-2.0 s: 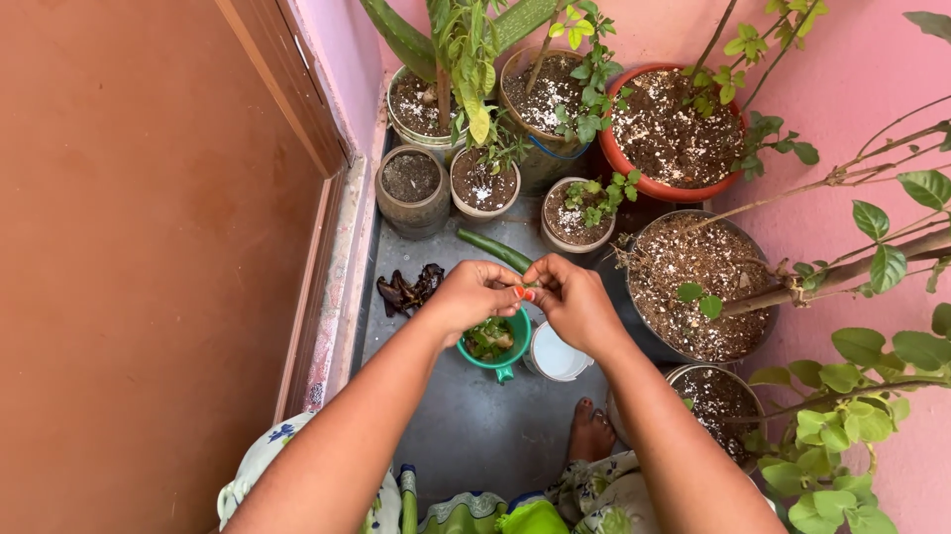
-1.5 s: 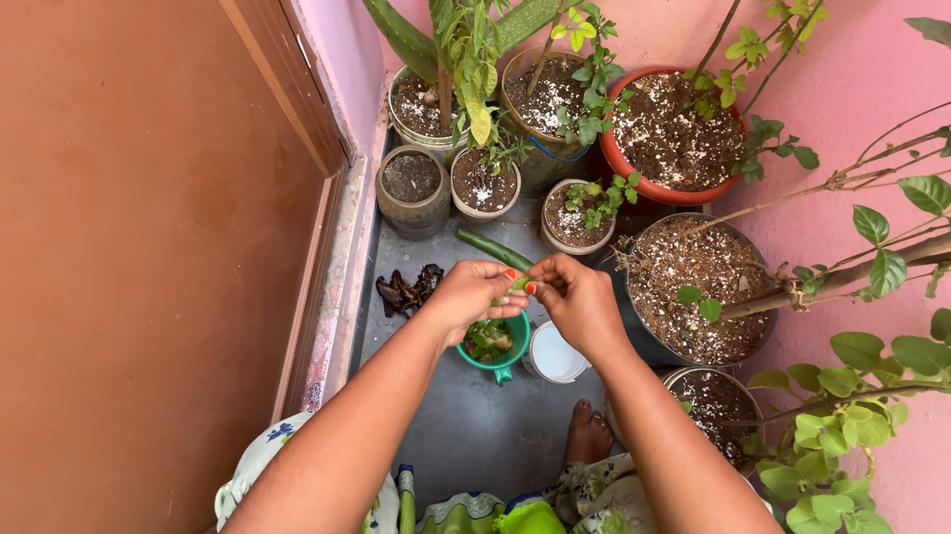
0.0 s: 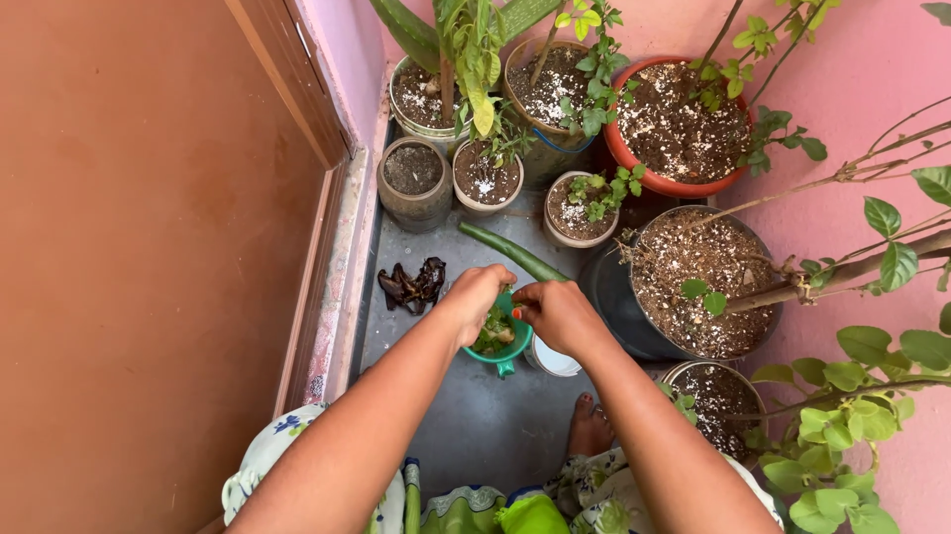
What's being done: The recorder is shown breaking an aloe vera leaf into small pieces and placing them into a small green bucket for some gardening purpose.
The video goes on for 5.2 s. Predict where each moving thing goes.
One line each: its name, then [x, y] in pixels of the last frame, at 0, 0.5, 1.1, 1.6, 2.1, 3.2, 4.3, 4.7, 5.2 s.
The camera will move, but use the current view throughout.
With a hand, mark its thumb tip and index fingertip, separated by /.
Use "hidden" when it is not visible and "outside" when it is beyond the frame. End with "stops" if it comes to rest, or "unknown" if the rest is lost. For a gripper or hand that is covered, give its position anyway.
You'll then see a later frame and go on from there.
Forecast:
tapered aloe vera leaf: [513, 251] [513, 251] [513, 251] [508, 225] [503, 219] [443, 369] [524, 351] [518, 350] [510, 370]
thick aloe vera leaf section: hidden hidden hidden hidden hidden [518, 267] [701, 337] [698, 320] [686, 323]
left hand: [509, 274]/[520, 280] [509, 277]/[516, 290] [503, 283]/[508, 283] [484, 297]/[481, 282] [493, 297]/[477, 280] [500, 256]/[489, 268] [499, 299]/[501, 268] [502, 299]/[501, 272] [513, 302]/[517, 294]
right hand: [516, 314]/[515, 300] [530, 314]/[515, 307] [570, 277]/[573, 268] [554, 290]/[554, 277] [554, 290]/[558, 281] [516, 301]/[536, 288] [671, 353]/[697, 359] [676, 342]/[702, 345] [621, 330]/[629, 323]

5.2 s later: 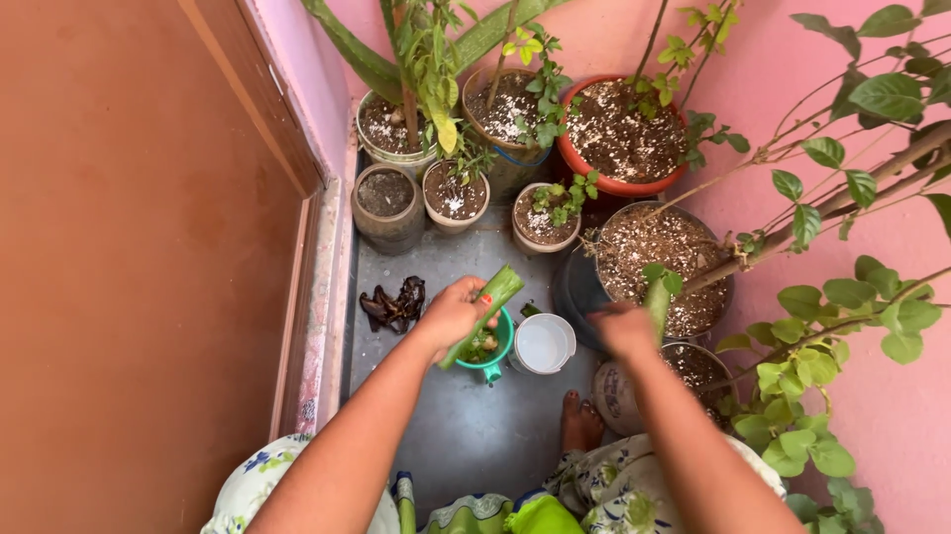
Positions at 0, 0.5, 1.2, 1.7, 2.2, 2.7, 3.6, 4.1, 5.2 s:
tapered aloe vera leaf: [481, 311] [481, 294] [474, 291] [462, 299] [468, 296] [456, 291] [460, 295] [466, 294] [472, 293]
left hand: [491, 298]/[494, 291] [472, 306]/[468, 298] [466, 307]/[464, 297] [447, 307]/[448, 292] [449, 301]/[448, 283] [445, 301]/[445, 281] [444, 305]/[442, 285] [455, 308]/[446, 283] [455, 314]/[454, 291]
right hand: [594, 319]/[601, 312] [479, 298]/[480, 289] [479, 291]/[478, 281] [494, 309]/[480, 299] [488, 317]/[484, 305] [476, 312]/[482, 308] [473, 308]/[468, 296] [482, 310]/[472, 303] [474, 317]/[472, 314]

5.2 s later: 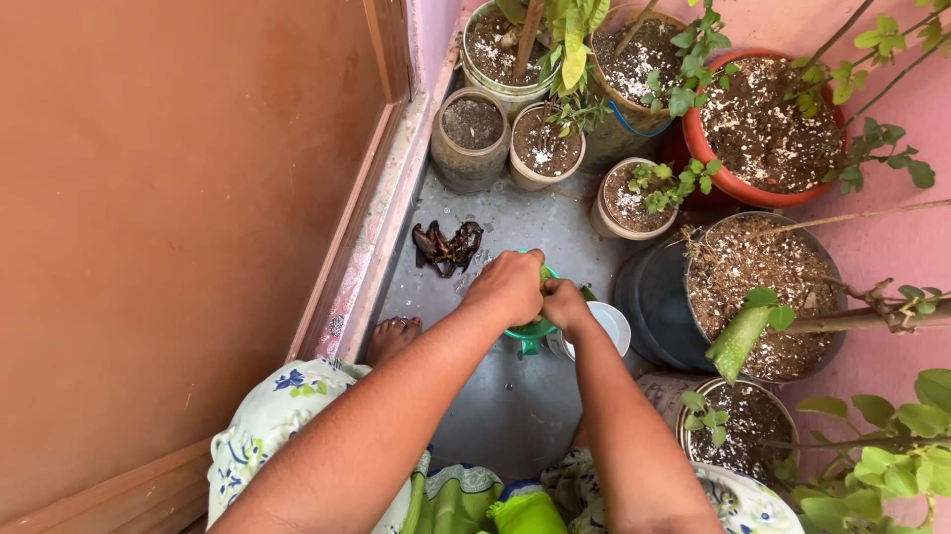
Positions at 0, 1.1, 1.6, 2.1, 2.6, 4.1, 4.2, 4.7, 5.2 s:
tapered aloe vera leaf: [544, 277] [547, 275] [548, 276] [546, 277] [546, 277] [552, 262] [551, 261] [544, 250] [539, 233]
left hand: [529, 297]/[534, 271] [529, 293]/[538, 268] [529, 293]/[538, 271] [529, 291]/[537, 269] [527, 291]/[535, 268] [551, 256]/[555, 263] [555, 249]/[560, 253] [555, 253]/[545, 244] [547, 240]/[542, 231]
right hand: [531, 301]/[529, 297] [516, 286]/[530, 270] [526, 292]/[533, 285] [525, 302]/[539, 306] [533, 301]/[543, 299] [551, 269]/[557, 244] [547, 270]/[555, 241] [534, 276]/[531, 265] [526, 289]/[534, 276]

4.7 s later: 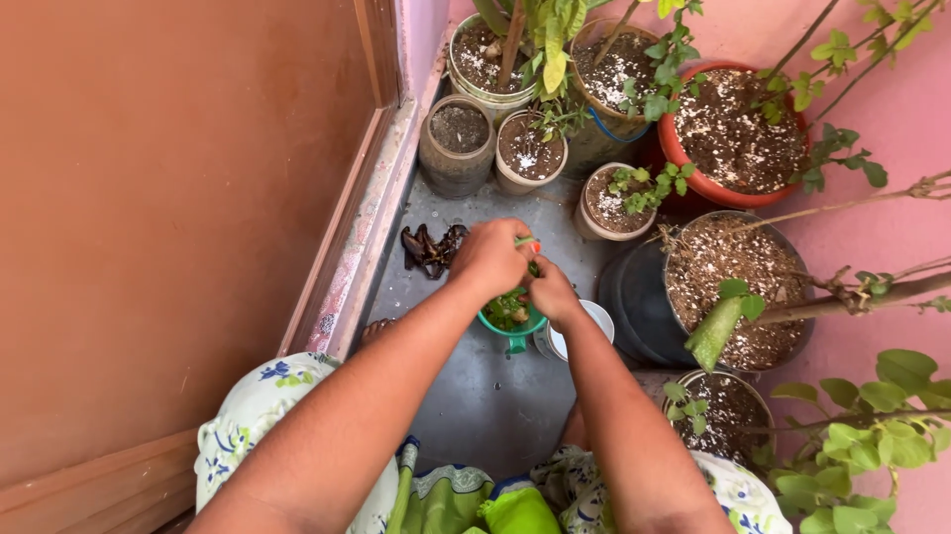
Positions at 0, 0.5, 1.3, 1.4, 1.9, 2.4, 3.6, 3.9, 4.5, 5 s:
small green plastic bucket with spout and handle: [513, 309] [513, 309] [512, 296] [512, 298] [511, 289] [578, 306] [587, 279] [588, 278] [593, 280] [597, 286]
tapered aloe vera leaf: [525, 242] [519, 225] [473, 289] [465, 291] [466, 269] [508, 256] [517, 233] [518, 232] [529, 232] [532, 235]
left hand: [534, 244]/[526, 236] [527, 231]/[521, 224] [485, 297]/[480, 287] [480, 300]/[469, 288] [486, 283]/[481, 274] [534, 281]/[528, 265] [542, 260]/[535, 243] [541, 258]/[536, 241] [554, 258]/[549, 239] [552, 264]/[547, 246]
right hand: [516, 272]/[514, 262] [510, 288]/[518, 275] [503, 303]/[507, 285] [503, 307]/[508, 288] [516, 288]/[517, 273] [555, 283]/[558, 278] [562, 260]/[563, 267] [567, 270]/[566, 253] [574, 265]/[589, 276] [602, 246]/[600, 248]

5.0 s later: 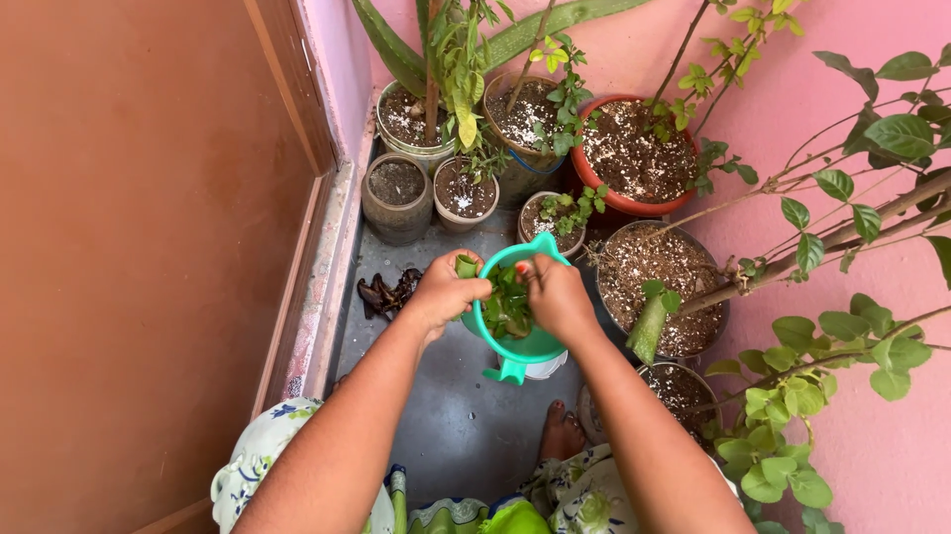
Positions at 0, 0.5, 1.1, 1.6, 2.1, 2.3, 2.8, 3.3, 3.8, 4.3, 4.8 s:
small green plastic bucket with spout and handle: [525, 304] [527, 303] [531, 322] [532, 321] [526, 303] [525, 303] [528, 306] [523, 302] [526, 307] [519, 304] [506, 306]
tapered aloe vera leaf: [467, 267] [467, 266] [489, 277] [513, 268] [515, 279] [509, 291] [520, 312] [510, 285] hidden hidden hidden
left hand: [488, 289]/[482, 275] [490, 288]/[484, 274] [504, 302]/[495, 234] [508, 307]/[488, 225] [499, 291]/[479, 243] [496, 291]/[484, 243] [500, 291]/[488, 244] [495, 288]/[483, 245] [499, 292]/[491, 249] [479, 289]/[483, 251] [471, 292]/[476, 254]
right hand: [527, 267]/[526, 269] [505, 290]/[504, 270] [520, 284]/[518, 283] [538, 261]/[536, 255] [508, 284]/[498, 276] [513, 300]/[496, 286] [507, 288]/[498, 283] [503, 288]/[495, 289] [500, 301]/[501, 303] [500, 313]/[492, 272] [491, 308]/[483, 289]

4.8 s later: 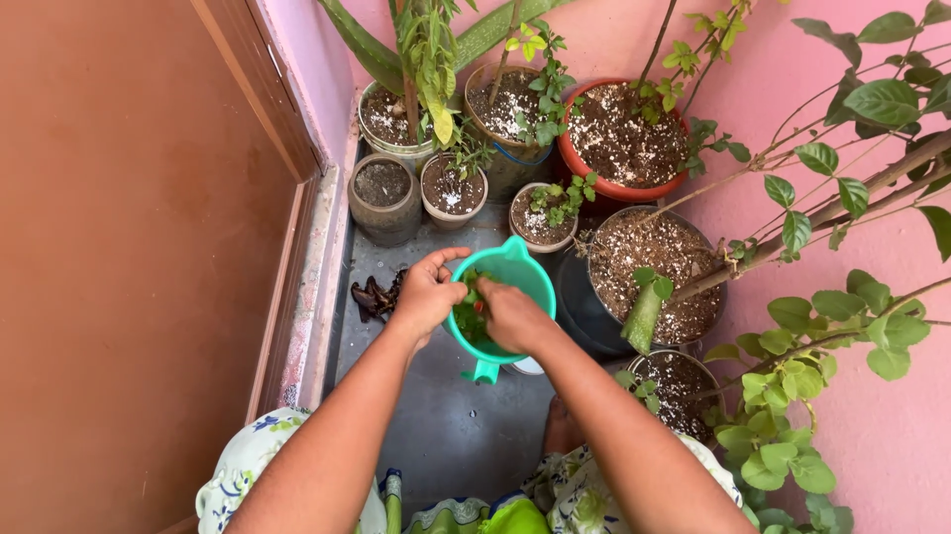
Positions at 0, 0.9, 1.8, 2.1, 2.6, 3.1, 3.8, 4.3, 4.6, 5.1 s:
small green plastic bucket with spout and handle: [501, 304] [502, 293] [499, 292] [502, 295] [501, 297] [502, 300] [502, 303] [515, 328] [504, 333] [502, 327]
left hand: [464, 292]/[468, 253] [466, 288]/[467, 255] [460, 285]/[464, 250] [462, 288]/[468, 252] [463, 286]/[467, 252] [463, 288]/[468, 255] [465, 292]/[472, 258] [482, 314]/[495, 279] [475, 314]/[488, 283] [473, 308]/[484, 277]
right hand: [485, 308]/[477, 288] [495, 288]/[490, 276] [501, 271]/[495, 267] [497, 278]/[502, 277] [503, 279]/[505, 277] [508, 279]/[490, 267] [495, 259]/[494, 268] [476, 333]/[473, 296] [480, 332]/[474, 323] [470, 312]/[477, 304]

